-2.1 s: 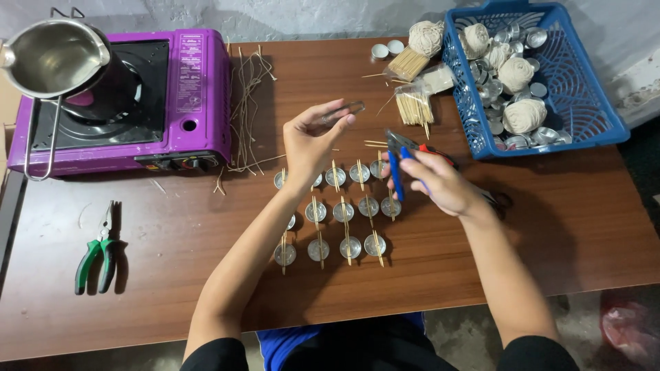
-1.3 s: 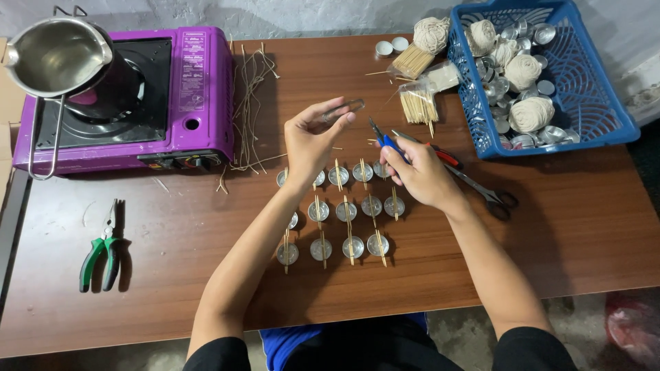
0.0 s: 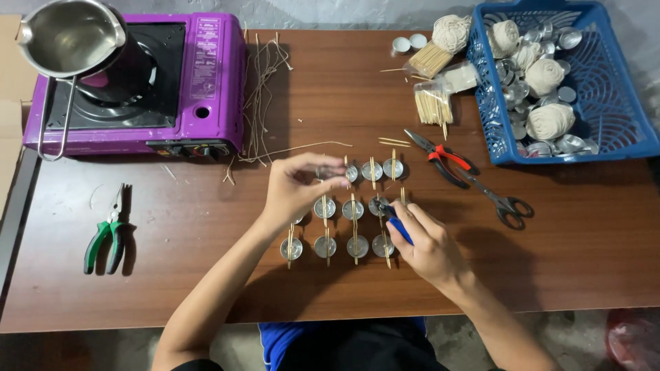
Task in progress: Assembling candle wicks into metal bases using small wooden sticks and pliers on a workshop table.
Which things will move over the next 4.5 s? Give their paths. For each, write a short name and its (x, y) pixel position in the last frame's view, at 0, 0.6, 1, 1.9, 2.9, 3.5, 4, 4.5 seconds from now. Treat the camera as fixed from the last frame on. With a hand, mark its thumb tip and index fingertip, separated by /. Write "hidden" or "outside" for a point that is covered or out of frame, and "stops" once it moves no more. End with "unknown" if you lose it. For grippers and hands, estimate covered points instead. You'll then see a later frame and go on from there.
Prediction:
blue-handled flush cutters: (395, 221) (401, 223) (397, 219) (442, 207) (450, 232) stops
brown rubber band: (330, 171) (337, 145) (337, 143) (338, 137) (338, 137) (338, 137) (338, 137) hidden
left hand: (358, 183)/(348, 164) (341, 138)/(341, 130) (360, 146)/(356, 140) (339, 177)/(342, 157) (325, 182)/(314, 177) (330, 180)/(324, 174) (354, 151)/(352, 142) (359, 144)/(358, 134)
right hand: (385, 223)/(389, 203) (394, 224)/(399, 205) (393, 225)/(396, 203) (435, 221)/(443, 190) (441, 235)/(405, 206) (397, 154)/(391, 146) (396, 140)/(399, 137) (393, 135)/(402, 135)

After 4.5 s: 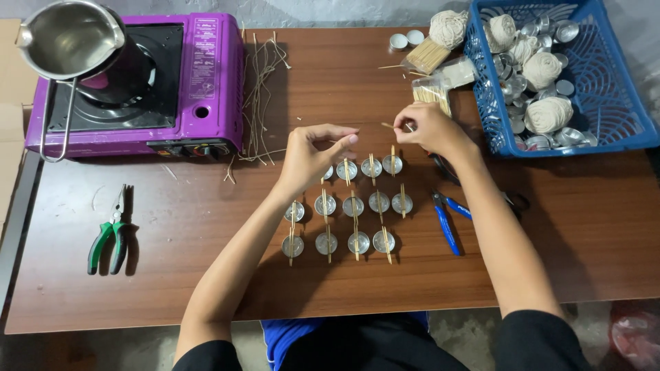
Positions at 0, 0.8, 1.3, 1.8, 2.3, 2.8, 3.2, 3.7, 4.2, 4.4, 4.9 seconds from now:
pair of short wooden sticks: (393, 127) (364, 133) (363, 135) stops
right hand: (393, 131)/(402, 131) (367, 137)/(364, 135) (368, 136)/(362, 131) (366, 138)/(360, 135) (367, 136)/(362, 131) (365, 132)/(360, 132) stops

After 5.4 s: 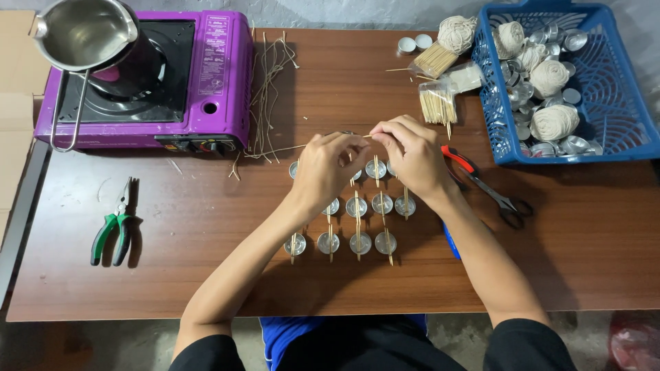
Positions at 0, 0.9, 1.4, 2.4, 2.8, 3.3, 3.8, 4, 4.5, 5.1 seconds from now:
pair of short wooden sticks: (367, 136) (366, 135) (365, 142) (364, 141) (370, 136) (366, 145) (363, 154) (358, 165) (362, 150) (368, 147)
left hand: (368, 150)/(368, 144) (370, 148)/(368, 143) (353, 145)/(354, 148) (366, 145)/(366, 145) (374, 153)/(380, 142) (371, 147)/(367, 143) (360, 153)/(359, 162) (358, 157)/(352, 170) (356, 141)/(353, 153) (361, 158)/(368, 148)
right hand: (374, 132)/(374, 134) (374, 130)/(372, 131) (375, 140)/(371, 139) (369, 140)/(369, 140) (377, 133)/(377, 135) (374, 143)/(370, 139) (367, 156)/(365, 147) (366, 162)/(361, 159) (370, 149)/(373, 137) (375, 146)/(379, 136)

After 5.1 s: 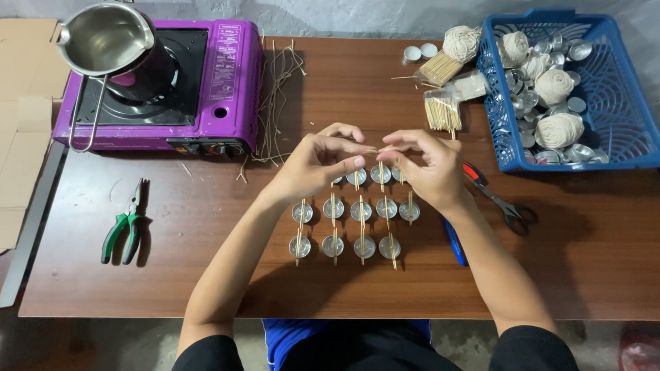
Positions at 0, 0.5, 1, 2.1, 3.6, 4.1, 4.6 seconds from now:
left hand: (366, 162)/(373, 152) (366, 157)/(370, 149) (368, 161)/(372, 146) (371, 150)/(370, 149) (370, 147)/(370, 139) (378, 151)/(378, 148) (382, 160)/(382, 152)
right hand: (380, 151)/(384, 140) (380, 148)/(387, 138) (382, 150)/(386, 143) (378, 156)/(378, 158) (381, 158)/(380, 150) (387, 165)/(390, 141) (445, 240)/(471, 211)

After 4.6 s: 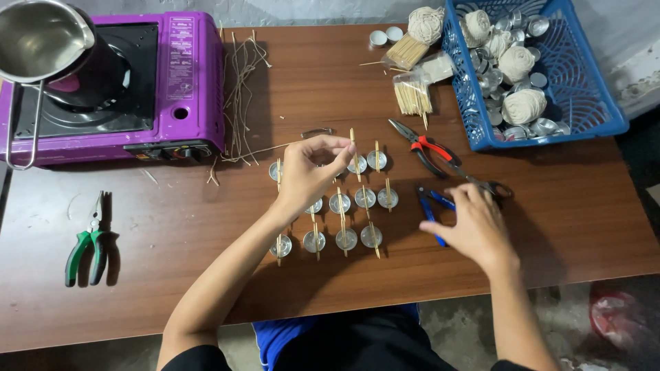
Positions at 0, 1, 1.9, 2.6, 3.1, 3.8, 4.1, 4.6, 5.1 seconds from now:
blue-handled flush cutters: (433, 207) (375, 162) (365, 148) (357, 136) (354, 136) (408, 159) (424, 197) stops
pair of short wooden sticks: (354, 151) (353, 153) (348, 145) (340, 130) (338, 129) (318, 128) (322, 139) (331, 174) (327, 170)
left hand: (354, 151)/(354, 143) (353, 148)/(354, 143) (349, 141)/(350, 136) (343, 124)/(343, 123) (341, 123)/(342, 123) (323, 117)/(329, 118) (329, 131)/(332, 122) (334, 162)/(332, 155) (327, 172)/(325, 164)
right hand: (425, 225)/(447, 194) (373, 178)/(377, 146) (366, 165)/(373, 140) (359, 149)/(362, 137) (353, 144)/(363, 158) (408, 173)/(419, 149) (422, 209)/(437, 186) (413, 211)/(434, 182) (336, 182)/(333, 174)

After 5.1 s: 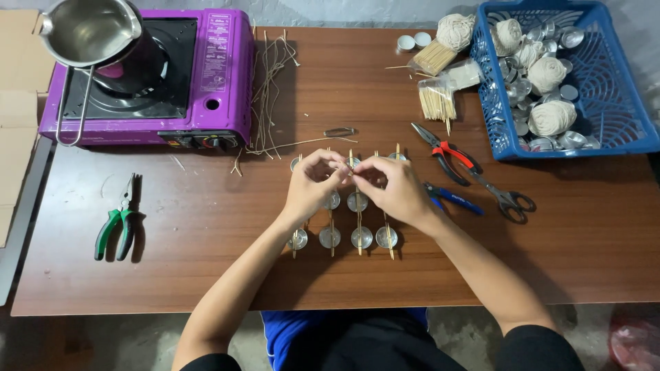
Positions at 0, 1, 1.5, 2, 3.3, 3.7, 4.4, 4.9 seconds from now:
pair of short wooden sticks: (351, 165) (354, 123) (380, 128) stops
length of waxed wick string: (302, 142) (314, 141) (312, 126) (323, 118) (335, 127) (332, 128) (327, 164) (314, 171)
black-handled scissors: (503, 197) (503, 197) (503, 197) (497, 195) (381, 152) (378, 153) (371, 202) (364, 206)
left hand: (348, 170)/(347, 161) (321, 144)/(313, 126) (324, 132)/(327, 129) (336, 119)/(338, 122) (365, 125)/(368, 123) (363, 134)/(365, 133) (359, 175)/(361, 171) (353, 181)/(354, 179)
right hand: (357, 180)/(354, 171) (354, 135)/(348, 125) (431, 146)/(431, 135) (511, 213)/(512, 194) (375, 181)/(377, 171) (369, 179)/(373, 179) (360, 225)/(367, 226) (355, 229)/(363, 234)

